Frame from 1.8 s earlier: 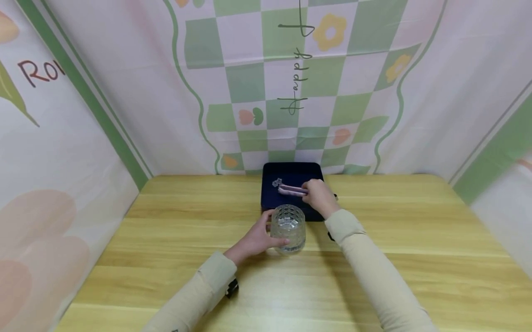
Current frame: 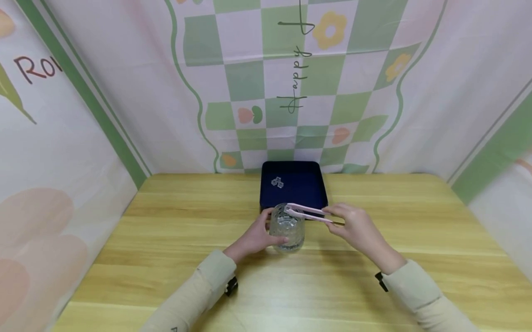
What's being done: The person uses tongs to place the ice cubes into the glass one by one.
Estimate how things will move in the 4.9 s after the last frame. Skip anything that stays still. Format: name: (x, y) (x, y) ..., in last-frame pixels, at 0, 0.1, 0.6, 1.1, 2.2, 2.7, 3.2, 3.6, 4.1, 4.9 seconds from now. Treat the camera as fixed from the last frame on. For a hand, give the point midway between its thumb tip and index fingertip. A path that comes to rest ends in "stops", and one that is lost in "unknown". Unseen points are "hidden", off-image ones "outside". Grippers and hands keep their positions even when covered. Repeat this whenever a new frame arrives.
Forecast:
pink tongs: (311, 214) (311, 214) (311, 215) (307, 206) (297, 184) (292, 186) (293, 188) (296, 187) (302, 184) (307, 192)
right hand: (335, 217) (335, 217) (333, 218) (330, 208) (316, 187) (311, 189) (311, 190) (315, 190) (322, 188) (330, 197)

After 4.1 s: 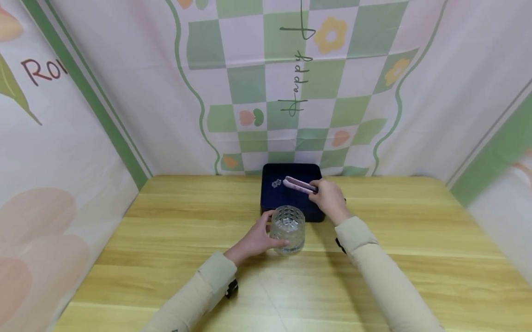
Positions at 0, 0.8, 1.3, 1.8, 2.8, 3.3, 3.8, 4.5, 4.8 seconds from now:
pink tongs: (303, 186) (308, 194) (309, 211) (310, 216) (303, 189) (299, 179) (297, 180) (293, 183) (291, 184)
clear ice cube: (285, 182) (286, 187) (285, 205) hidden hidden hidden hidden hidden hidden
right hand: (322, 190) (331, 200) (334, 214) (333, 220) (324, 193) (317, 182) (314, 184) (310, 185) (308, 186)

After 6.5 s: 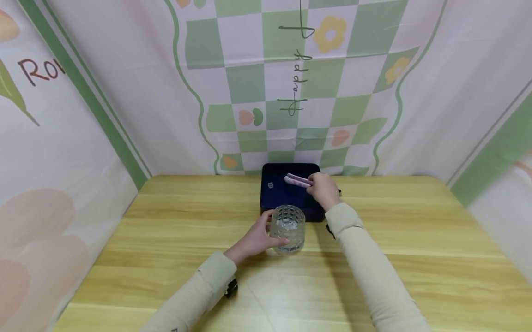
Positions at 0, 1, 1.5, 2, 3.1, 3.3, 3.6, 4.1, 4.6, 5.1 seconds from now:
pink tongs: (301, 182) (309, 180) (310, 204) (312, 218) (313, 219) (311, 218) (306, 210) (299, 183) (291, 178) (287, 182)
clear ice cube: (286, 178) (288, 172) (286, 197) (287, 213) hidden hidden hidden hidden hidden hidden
right hand: (320, 185) (331, 184) (336, 208) (336, 221) (335, 222) (333, 220) (329, 213) (319, 186) (310, 179) (304, 183)

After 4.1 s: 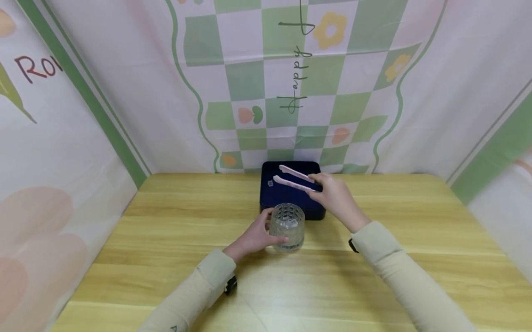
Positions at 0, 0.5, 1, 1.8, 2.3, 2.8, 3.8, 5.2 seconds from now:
pink tongs: (298, 181) (291, 176) (287, 180) (283, 186) (284, 188) (285, 187) (294, 183) (315, 213)
clear ice cube: (270, 184) (270, 184) (270, 184) (270, 184) (269, 184) (271, 185) (274, 179) (290, 207)
right hand: (319, 184) (309, 177) (304, 181) (301, 187) (302, 189) (304, 188) (315, 186) (340, 216)

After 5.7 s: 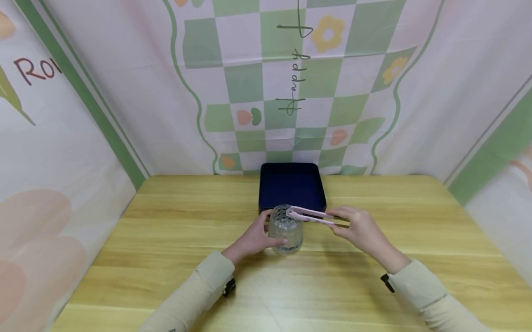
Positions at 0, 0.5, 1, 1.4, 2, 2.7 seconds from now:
pink tongs: (313, 217) (315, 217) (315, 217) (315, 215) (332, 187) hidden
right hand: (339, 219) (339, 220) (339, 221) (339, 219) (354, 194) unknown

